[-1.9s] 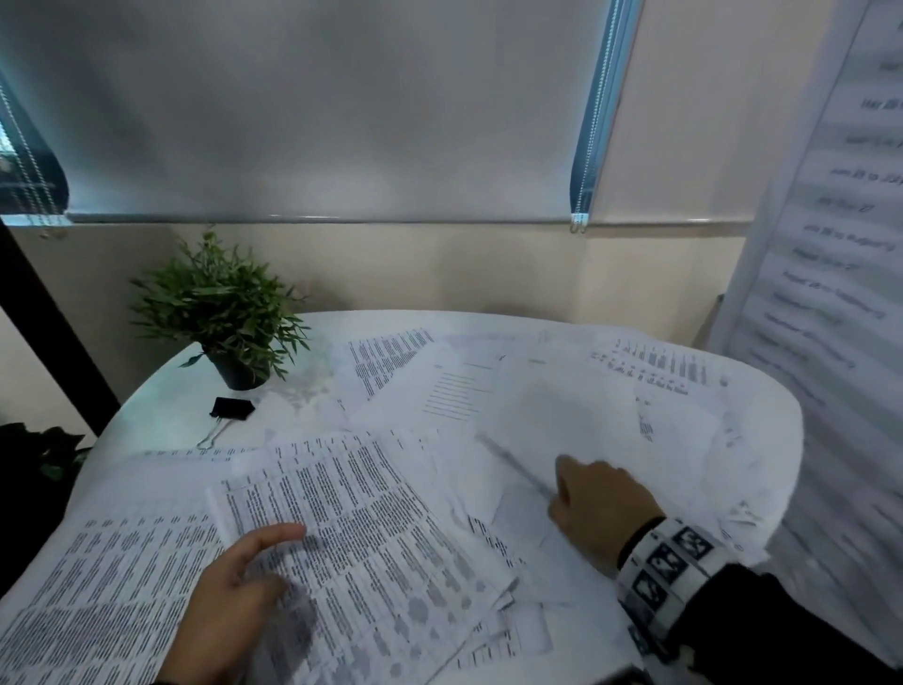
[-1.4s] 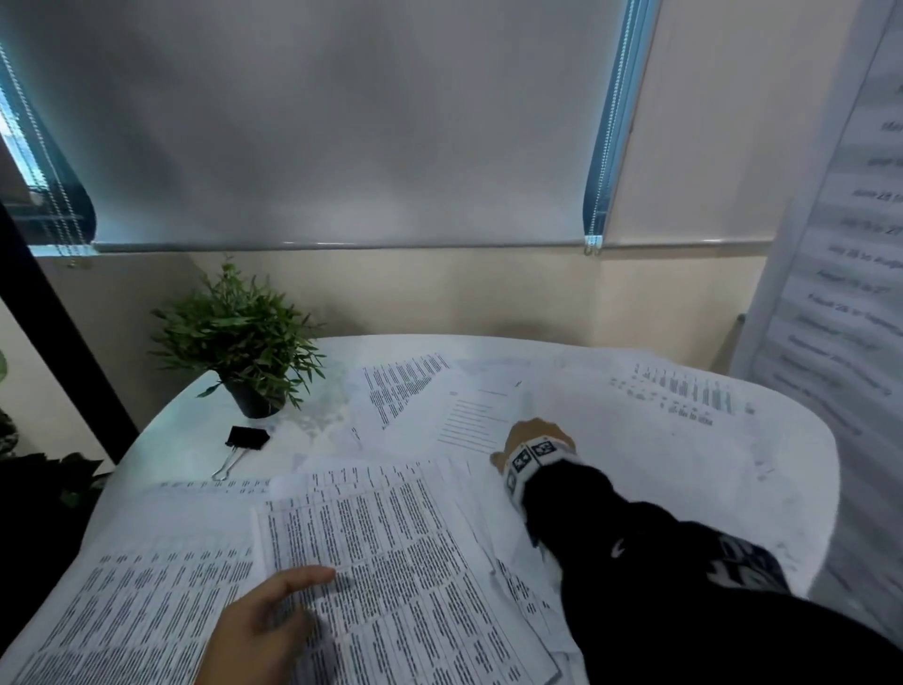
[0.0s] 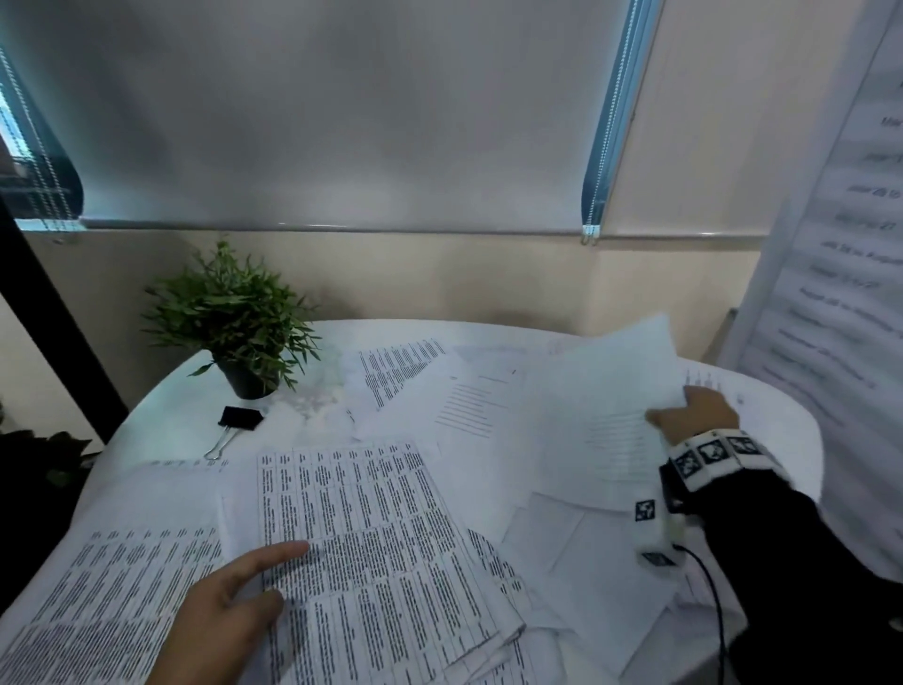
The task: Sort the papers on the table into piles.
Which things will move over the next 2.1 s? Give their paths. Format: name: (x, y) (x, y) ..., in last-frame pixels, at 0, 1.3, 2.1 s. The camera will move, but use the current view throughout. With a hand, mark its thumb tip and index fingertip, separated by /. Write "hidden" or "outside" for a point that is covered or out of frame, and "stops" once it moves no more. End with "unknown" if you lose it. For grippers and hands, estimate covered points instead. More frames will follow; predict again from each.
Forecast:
stack of printed papers: (370, 558) (376, 567) (353, 469)
sheet with a short list: (600, 417) (398, 551) (356, 484)
left hand: (280, 594)/(319, 548) (321, 534)/(325, 545) (249, 511)/(234, 491)
right hand: (653, 414)/(681, 396) (467, 499)/(461, 483) (428, 483)/(460, 436)

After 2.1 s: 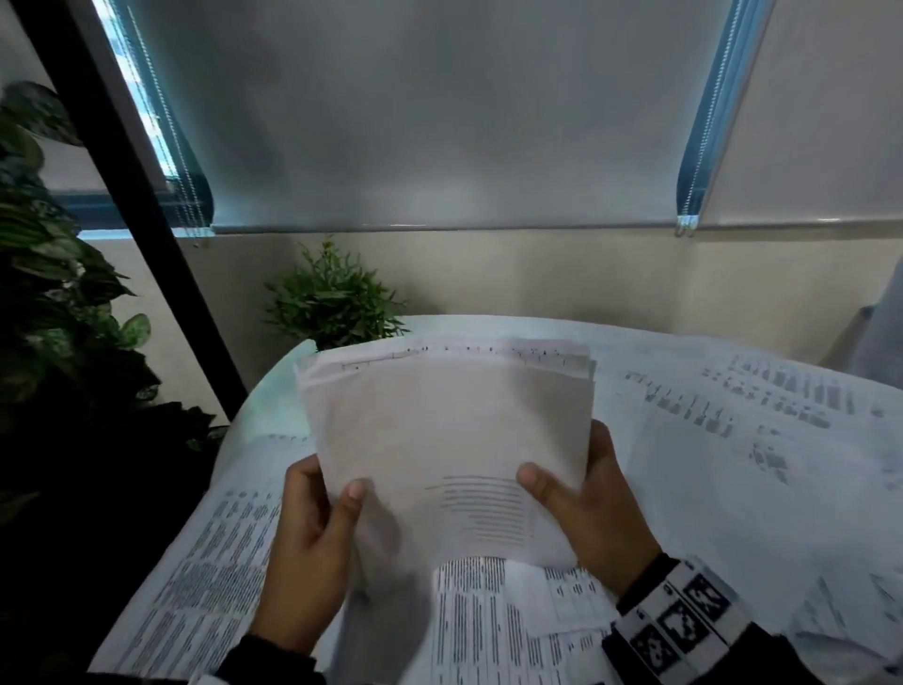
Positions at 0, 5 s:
stack of printed papers: (449, 452) (457, 479)
left hand: (358, 482)/(347, 463) (742, 592)/(784, 573)
right hand: (519, 471)/(552, 428) outside

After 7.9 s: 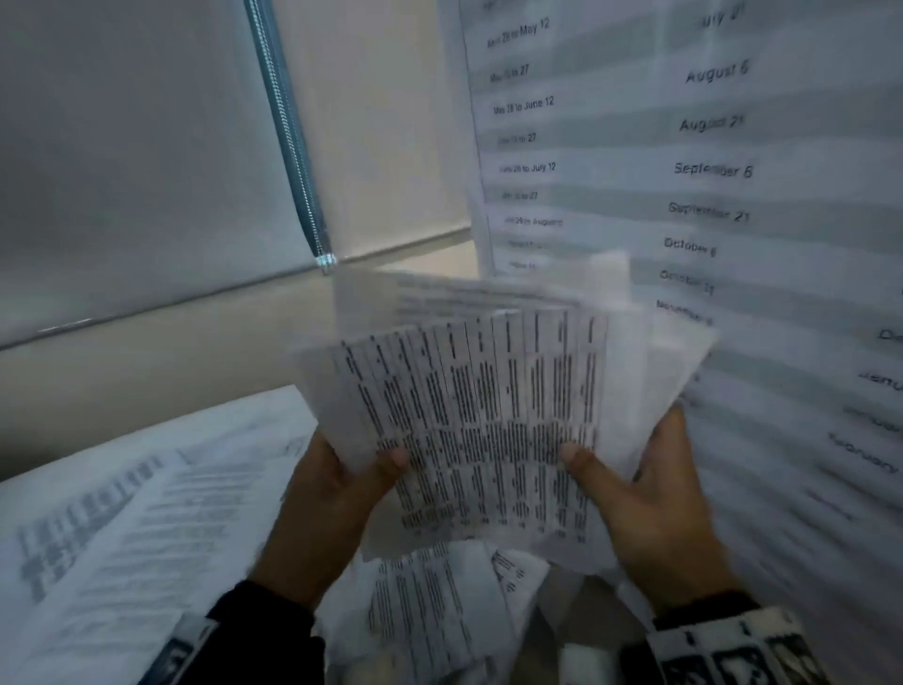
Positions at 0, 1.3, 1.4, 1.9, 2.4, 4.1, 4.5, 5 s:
sheet with text paragraphs: (162, 565) (162, 565) (162, 565) (162, 565) (162, 565) hidden outside (15, 661)

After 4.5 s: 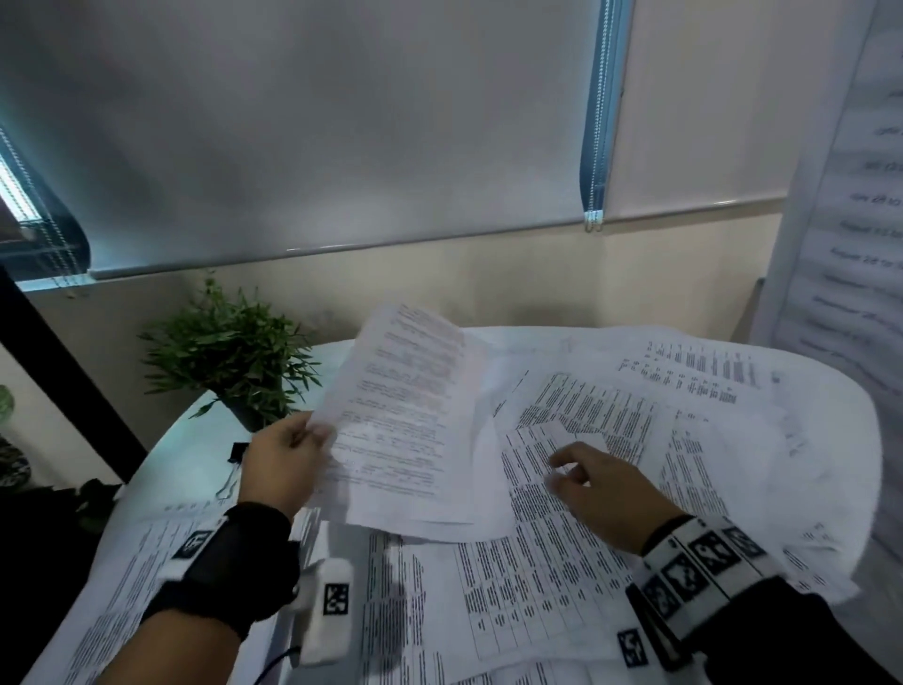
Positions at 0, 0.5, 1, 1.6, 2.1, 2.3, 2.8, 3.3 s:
sheet with text paragraphs: (402, 417) (432, 451) (262, 499) (226, 597) (219, 580) (177, 539) (145, 563) hidden
sheet with blue screenshots: hidden hidden (449, 502) (488, 359) (357, 596) (308, 594) (293, 605) (235, 507)
sheet with a printed table: (543, 565) (543, 565) (543, 565) (543, 565) (543, 565) (514, 547) (591, 359) (338, 616)
left hand: (324, 425)/(338, 422) (358, 475)/(367, 468) (222, 524)/(201, 489) (163, 635)/(189, 588) (242, 639)/(246, 593) (230, 643)/(245, 600) (213, 648)/(237, 600) (256, 631)/(248, 569)
right hand: (542, 467)/(543, 462) (501, 471)/(504, 451) (461, 518)/(515, 453) (540, 350)/(520, 304) (445, 511)/(462, 425) (536, 555)/(576, 453) (652, 374)/(657, 367) (494, 505)/(537, 456)

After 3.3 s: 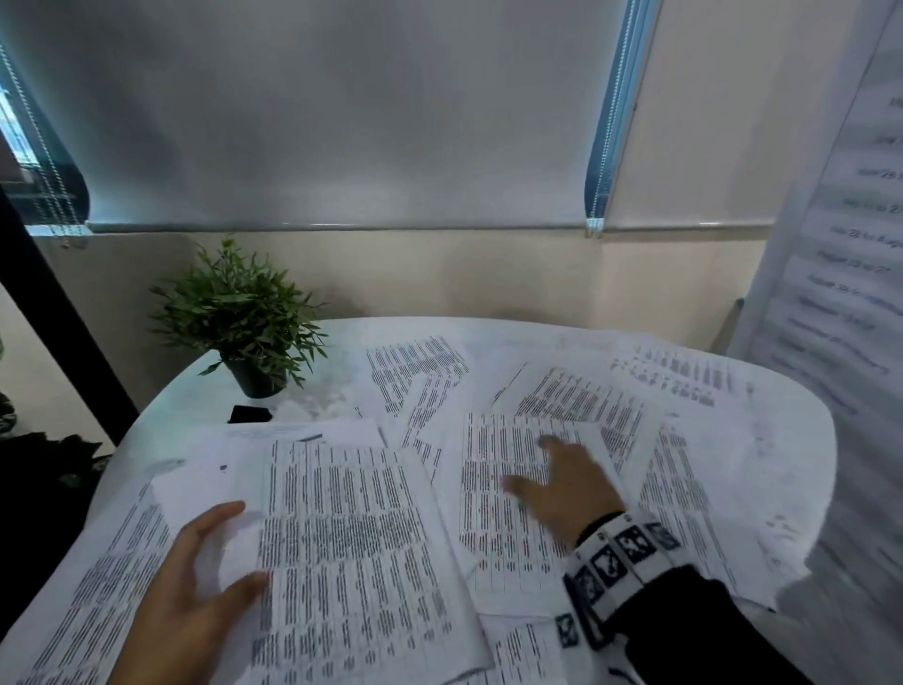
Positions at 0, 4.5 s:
left hand: (268, 576)/(265, 517) (279, 580)/(300, 535)
right hand: (497, 477)/(536, 437) (730, 346)/(715, 325)

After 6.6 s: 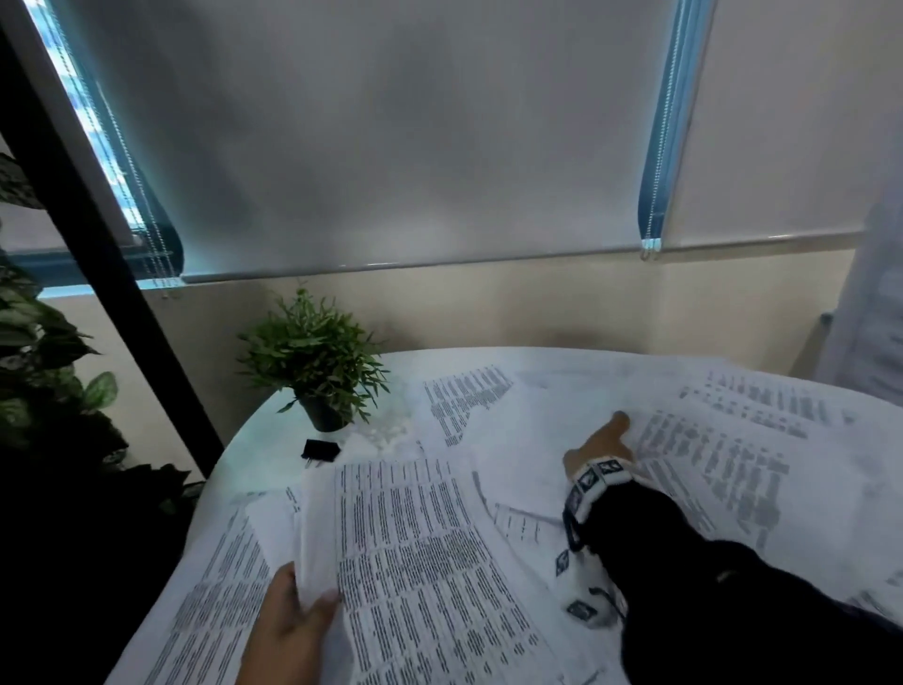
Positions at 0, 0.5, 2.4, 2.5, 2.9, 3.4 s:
sheet with a printed table: (423, 572) (346, 605) hidden hidden hidden hidden
nearly blank white sheet: (557, 438) (476, 550) hidden hidden (277, 617) (277, 617)
left hand: (342, 587)/(325, 562) (340, 561)/(358, 554) unknown
right hand: (580, 452)/(618, 417) (534, 514)/(533, 457) unknown

